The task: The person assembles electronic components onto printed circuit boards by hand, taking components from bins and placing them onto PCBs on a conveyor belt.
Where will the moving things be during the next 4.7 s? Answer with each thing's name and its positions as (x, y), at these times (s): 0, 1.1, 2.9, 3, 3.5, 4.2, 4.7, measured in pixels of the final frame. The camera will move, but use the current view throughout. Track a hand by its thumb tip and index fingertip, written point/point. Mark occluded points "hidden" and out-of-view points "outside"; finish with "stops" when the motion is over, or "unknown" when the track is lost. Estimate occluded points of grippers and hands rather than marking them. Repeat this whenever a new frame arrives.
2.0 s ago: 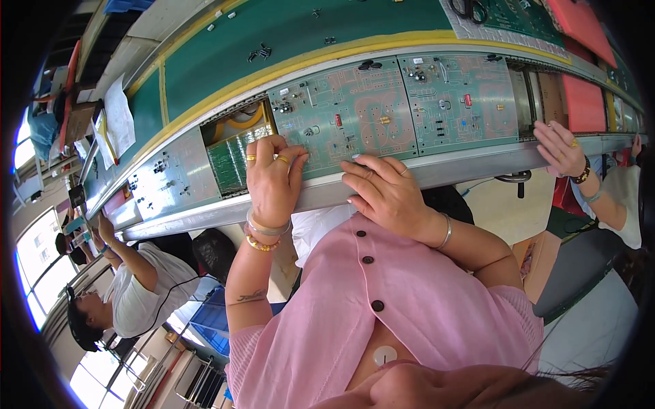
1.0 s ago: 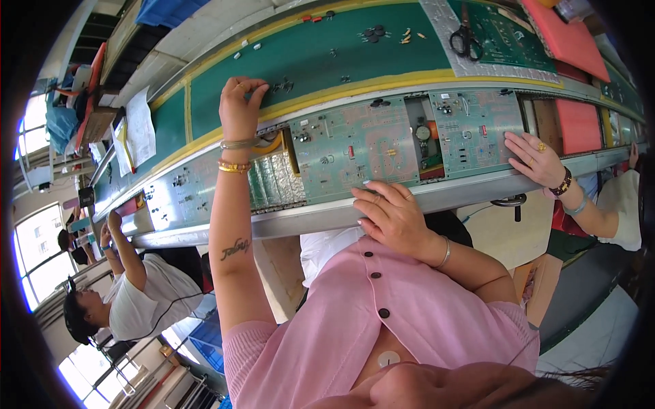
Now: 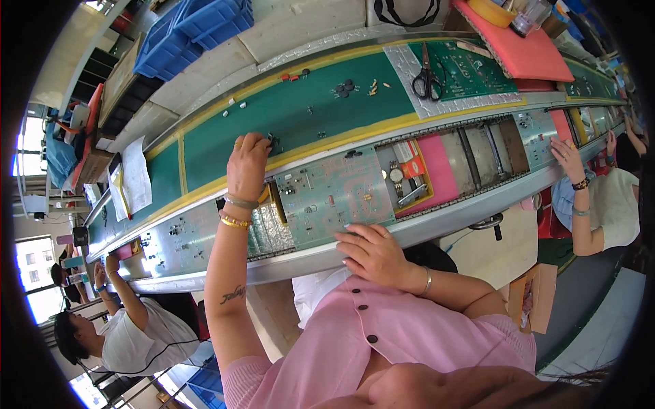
small black diode: (269, 146) (340, 234) (309, 226) stops
left hand: (268, 151)/(267, 147) (338, 241)/(336, 234) (304, 226)/(304, 220) (304, 227)/(305, 221) (281, 162)/(276, 156) (333, 257)/(349, 250) (340, 265)/(332, 256)
right hand: (348, 261)/(343, 247) (348, 238)/(350, 230) (348, 262)/(339, 241) (347, 261)/(339, 243) (349, 257)/(342, 244) (343, 264)/(343, 249) (347, 272)/(349, 259)

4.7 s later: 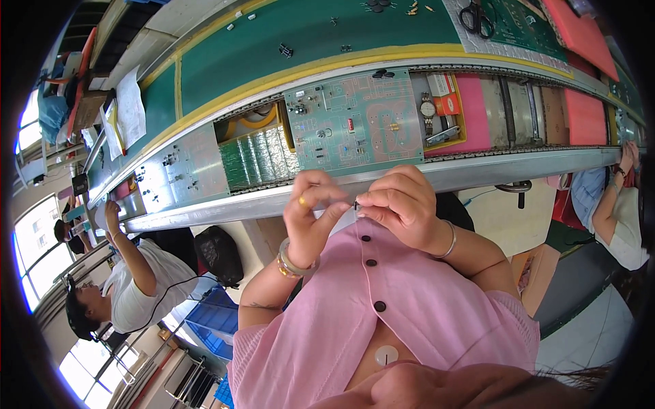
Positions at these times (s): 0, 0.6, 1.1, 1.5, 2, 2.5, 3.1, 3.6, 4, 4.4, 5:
green printed circuit board: (353, 123) (353, 123) (353, 123) (353, 123) (353, 123) (425, 116) (540, 111) stops
green printed circuit board: (196, 168) (196, 168) (196, 168) (196, 168) (196, 168) (196, 168) (322, 125) (368, 120) stops
green printed circuit board: (152, 184) (152, 184) (152, 184) (152, 184) (152, 184) (161, 178) (218, 157) (254, 144) stops
small black diode: (356, 206) (318, 174) (315, 160) (318, 161) (318, 160) hidden hidden hidden hidden hidden hidden
small yellow component: hidden hidden hidden hidden hidden hidden (412, 12) (410, 12) (417, 95) (407, 121) (409, 125)
small white connector: hidden hidden hidden hidden hidden hidden (230, 27) (233, 34) (235, 39) (291, 106) (308, 130)
left hand: (352, 205)/(345, 194) (320, 184)/(320, 174) (309, 166)/(308, 159) (311, 168)/(312, 161) (273, 177)/(277, 161) (164, 193)/(154, 193) (226, 186)/(212, 180) (237, 32)/(235, 30) (234, 42)/(232, 37) (301, 111)/(297, 101) (304, 138)/(307, 126)
right hand: (360, 214)/(365, 200) (360, 207)/(363, 178) (362, 201)/(358, 179) unknown

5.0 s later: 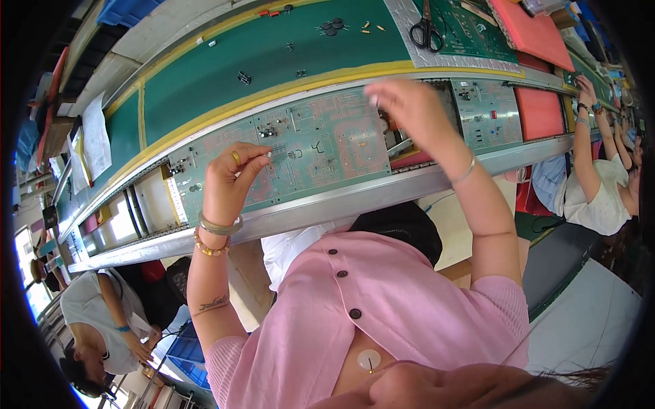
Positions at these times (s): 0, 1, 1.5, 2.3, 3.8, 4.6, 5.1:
small yellow component: hidden (354, 59) (355, 113) (363, 138) stops
small yellow component: hidden (369, 23) (369, 23) (369, 23) (369, 23) (358, 43) (327, 134)
small white connector: (269, 154) (272, 128) (274, 115) stops
small red capacitor: (264, 12) (264, 12) (268, 10) (292, 41) (322, 146) stops
left hand: (265, 162)/(267, 150) (265, 120)/(266, 115) (271, 23)/(270, 17) (288, 45)/(289, 36) (313, 157)/(314, 143) (321, 150)/(320, 141) (222, 35)/(217, 30)
right hand: (375, 101)/(372, 93) (362, 60)/(355, 55) (364, 118)/(362, 110) (368, 142)/(368, 135) (378, 37)/(374, 38) (364, 47)/(360, 40) (342, 133)/(337, 126)

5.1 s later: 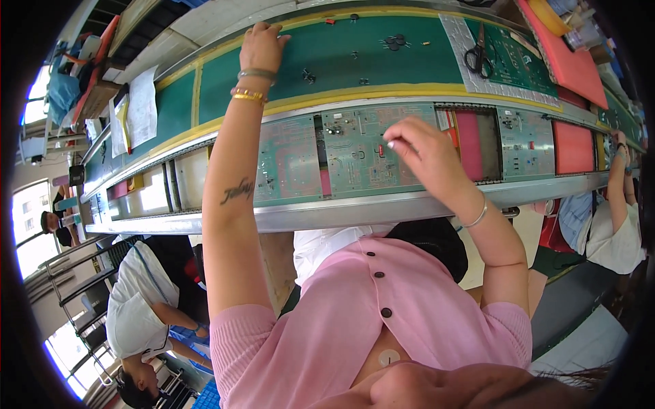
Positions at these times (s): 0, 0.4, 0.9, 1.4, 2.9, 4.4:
small yellow component: (386, 141) (298, 161) (298, 165) (299, 165) (326, 166) (326, 166)
small yellow component: (426, 43) (426, 43) (426, 43) (426, 43) (433, 45) (324, 159)
small white connector: (270, 42) (268, 52) (226, 168) (229, 160) (240, 136) hidden
left hand: (287, 31)/(282, 26) (271, 53)/(273, 47) (225, 169)/(228, 159) (228, 161)/(230, 154) (243, 138)/(240, 134) (324, 45)/(325, 37)
right hand: (397, 143)/(394, 136) (310, 162)/(307, 156) (311, 166)/(309, 161) (312, 165)/(310, 162) (440, 45)/(441, 42) (334, 161)/(334, 156)

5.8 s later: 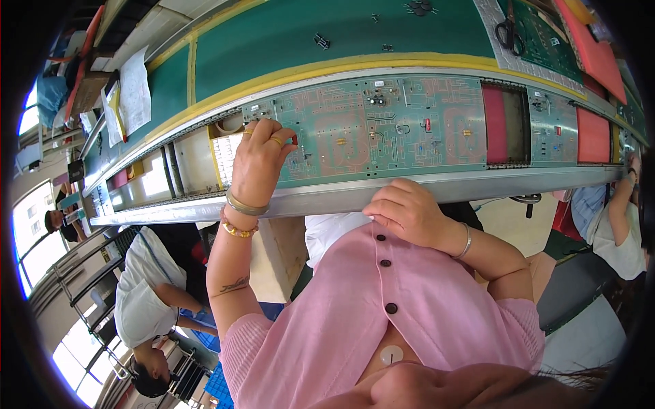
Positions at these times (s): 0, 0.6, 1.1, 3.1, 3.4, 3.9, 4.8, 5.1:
small black cylindrical capacitor: hidden hidden hidden hidden hidden hidden (254, 99) (267, 103)
left hand: (292, 149)/(292, 136) (295, 150)/(298, 136) (367, 59)/(366, 44) (379, 83)/(385, 76) (377, 83)/(383, 76) (358, 52)/(361, 44) (252, 104)/(252, 96) (264, 105)/(264, 97)

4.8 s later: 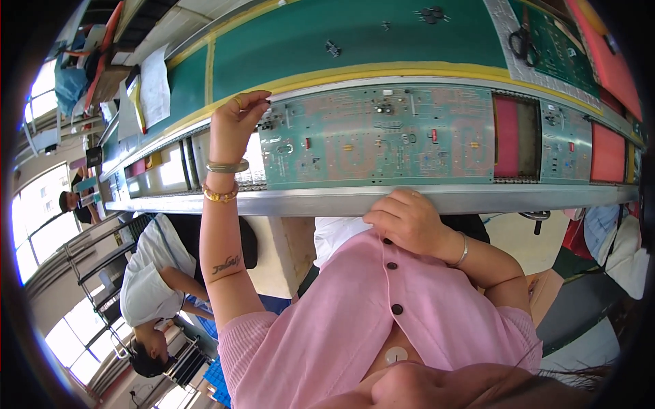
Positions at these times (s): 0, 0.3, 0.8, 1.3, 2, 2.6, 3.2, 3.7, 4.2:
small black cylindrical capacitor: (268, 101) (280, 106) (285, 105) (287, 106) hidden hidden hidden hidden hidden
tiny dark leaded component: (386, 26) (386, 26) (386, 26) (386, 26) (385, 25) hidden hidden (355, 100) (335, 147)
black disc component: hidden hidden hidden hidden hidden (403, 6) (416, 14) (391, 32) (394, 40)
left hand: (266, 106)/(267, 98) (278, 107)/(278, 100) (280, 108)/(283, 98) (255, 115)/(270, 102) (383, 27)/(385, 22) (387, 28)/(386, 23) (388, 31)/(387, 27) (353, 107)/(353, 96) (335, 158)/(336, 143)
right hand: (379, 228)/(371, 221) (381, 222)/(374, 216) (382, 220)/(376, 214) (384, 223)/(375, 214) (391, 223)/(387, 218) (403, 10)/(400, 5) (415, 14)/(417, 11) (395, 37)/(398, 32) (396, 43)/(402, 43)

